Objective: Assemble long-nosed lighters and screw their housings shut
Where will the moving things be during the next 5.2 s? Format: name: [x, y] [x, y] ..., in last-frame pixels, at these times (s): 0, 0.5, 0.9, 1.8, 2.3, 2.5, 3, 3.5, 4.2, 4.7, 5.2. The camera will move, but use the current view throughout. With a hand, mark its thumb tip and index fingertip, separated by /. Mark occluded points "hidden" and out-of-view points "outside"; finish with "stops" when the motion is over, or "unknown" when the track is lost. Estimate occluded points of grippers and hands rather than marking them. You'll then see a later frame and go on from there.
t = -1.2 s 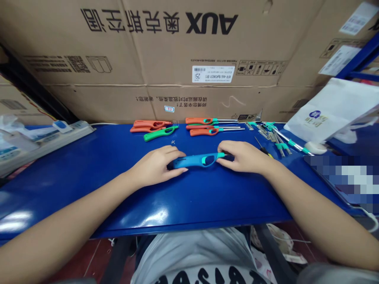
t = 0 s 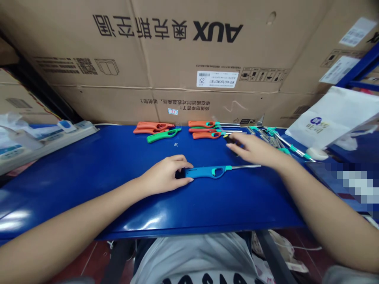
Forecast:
blue long-nosed lighter: [213, 172] [207, 174] [206, 173] [219, 179] [219, 179] [219, 179] [219, 179] [218, 179] [216, 180] [214, 180] [212, 182]
black and yellow screwdriver: [232, 140] [198, 151] [197, 150] [217, 138] [214, 146] [215, 146] [217, 148] [220, 156] [214, 159] [212, 159] [193, 158]
tiny silver screw: hidden hidden hidden [191, 152] [193, 161] [193, 162] [194, 167] [203, 176] [197, 179] hidden hidden
left hand: [192, 179]/[196, 171] [193, 182]/[196, 171] [194, 181]/[197, 170] [195, 165]/[192, 155] [197, 167]/[197, 165] [196, 166]/[197, 167] [196, 170]/[197, 172] [204, 193]/[208, 177] [201, 191]/[207, 177] [200, 191]/[207, 178] [200, 191]/[205, 181]
right hand: [230, 147]/[228, 146] [201, 154]/[200, 154] [200, 152]/[200, 152] [228, 122]/[228, 135] [224, 127]/[220, 138] [223, 128]/[220, 139] [225, 134]/[223, 139] [223, 143]/[222, 144] [212, 151]/[215, 149] [205, 159]/[207, 141] [193, 169]/[188, 147]

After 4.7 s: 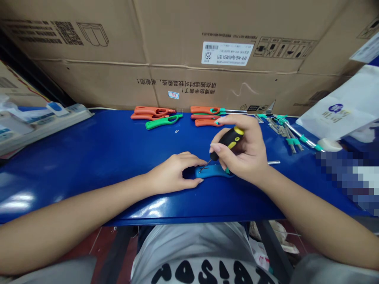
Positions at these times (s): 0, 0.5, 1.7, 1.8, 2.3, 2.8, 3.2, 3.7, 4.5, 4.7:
black and yellow screwdriver: [222, 147] [205, 144] [215, 145] [210, 144] [214, 145] [211, 144] [210, 143] [217, 147] [214, 148] [211, 147]
right hand: [210, 148]/[214, 126] [197, 158]/[191, 133] [209, 141]/[205, 121] [215, 136]/[201, 118] [210, 141]/[204, 118] [222, 133]/[200, 116] [218, 137]/[201, 116] [210, 147]/[203, 128] stops

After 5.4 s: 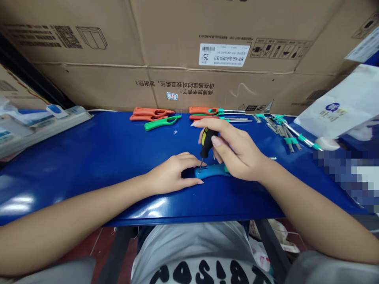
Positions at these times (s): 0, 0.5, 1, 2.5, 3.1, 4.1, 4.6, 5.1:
black and yellow screwdriver: [206, 146] [207, 149] [209, 150] [213, 148] [207, 146] [213, 147] [207, 147] [205, 148]
right hand: [212, 142]/[195, 129] [206, 152]/[197, 137] [211, 150]/[198, 133] [204, 151]/[199, 137] [209, 143]/[194, 128] [207, 147]/[200, 133] [210, 147]/[194, 127] [210, 147]/[194, 132]

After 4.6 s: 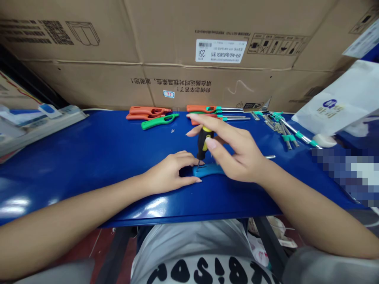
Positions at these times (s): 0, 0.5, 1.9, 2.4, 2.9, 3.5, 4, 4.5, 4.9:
black and yellow screwdriver: [203, 145] [202, 146] [213, 145] [207, 146] [207, 148] [202, 151] [204, 149] [242, 116] [280, 141]
left hand: [201, 181]/[204, 168] [202, 181]/[207, 167] [202, 179]/[207, 167] [201, 179]/[205, 170] [202, 180]/[205, 170] [203, 180]/[204, 171] [203, 179]/[206, 171] [191, 178]/[196, 167] [190, 168]/[189, 161]
right hand: [206, 145]/[190, 125] [206, 145]/[189, 129] [202, 145]/[199, 135] [197, 153]/[191, 134] [199, 152]/[191, 138] [204, 150]/[187, 139] [197, 153]/[193, 142] [238, 128]/[248, 125] [268, 144]/[263, 136]

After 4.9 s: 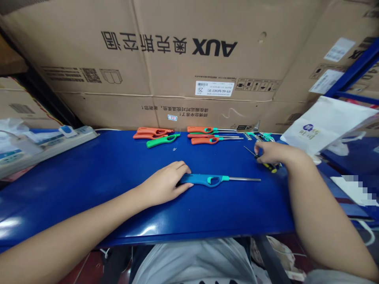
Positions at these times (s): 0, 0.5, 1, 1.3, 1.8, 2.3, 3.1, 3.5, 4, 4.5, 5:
blue long-nosed lighter: [210, 181] [203, 153] [210, 132] stops
left hand: [191, 184]/[190, 178] [187, 156]/[186, 153] [198, 132]/[196, 133] [199, 135]/[197, 133] [202, 142]/[204, 134] [199, 145]/[203, 137] [201, 148]/[200, 135] [200, 145]/[199, 133] [200, 146]/[198, 134] [198, 143]/[197, 135] [200, 145]/[199, 132]
right hand: [261, 162]/[255, 155] [248, 142]/[249, 143] [224, 147]/[224, 142] [222, 150]/[221, 145] [220, 156]/[218, 153] [217, 157]/[215, 149] [215, 158]/[211, 144] stops

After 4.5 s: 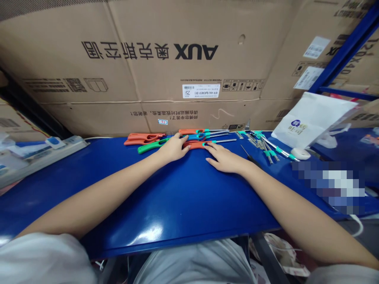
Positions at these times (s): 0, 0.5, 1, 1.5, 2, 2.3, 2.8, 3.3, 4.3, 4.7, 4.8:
green lighter housing half: [151, 146] [151, 146] [154, 145] [150, 148] [189, 175] [192, 173] [190, 166] [187, 173] [191, 173] stops
green lighter housing half: hidden hidden hidden hidden [191, 177] [194, 176] [195, 175] [195, 192] [197, 186] stops
left hand: [190, 146]/[189, 138] [192, 148]/[190, 135] [152, 151]/[150, 145] [146, 153]/[145, 153] [182, 178]/[184, 174] [187, 180]/[191, 170] [187, 179]/[188, 159] [187, 176]/[189, 166] [185, 183]/[189, 179] stops
right hand: [206, 160]/[203, 147] [207, 160]/[203, 146] [206, 156]/[201, 145] [206, 157]/[200, 147] [201, 182]/[199, 171] [204, 182]/[202, 174] [207, 163]/[204, 166] [204, 187]/[203, 181] [212, 179]/[207, 179] stops

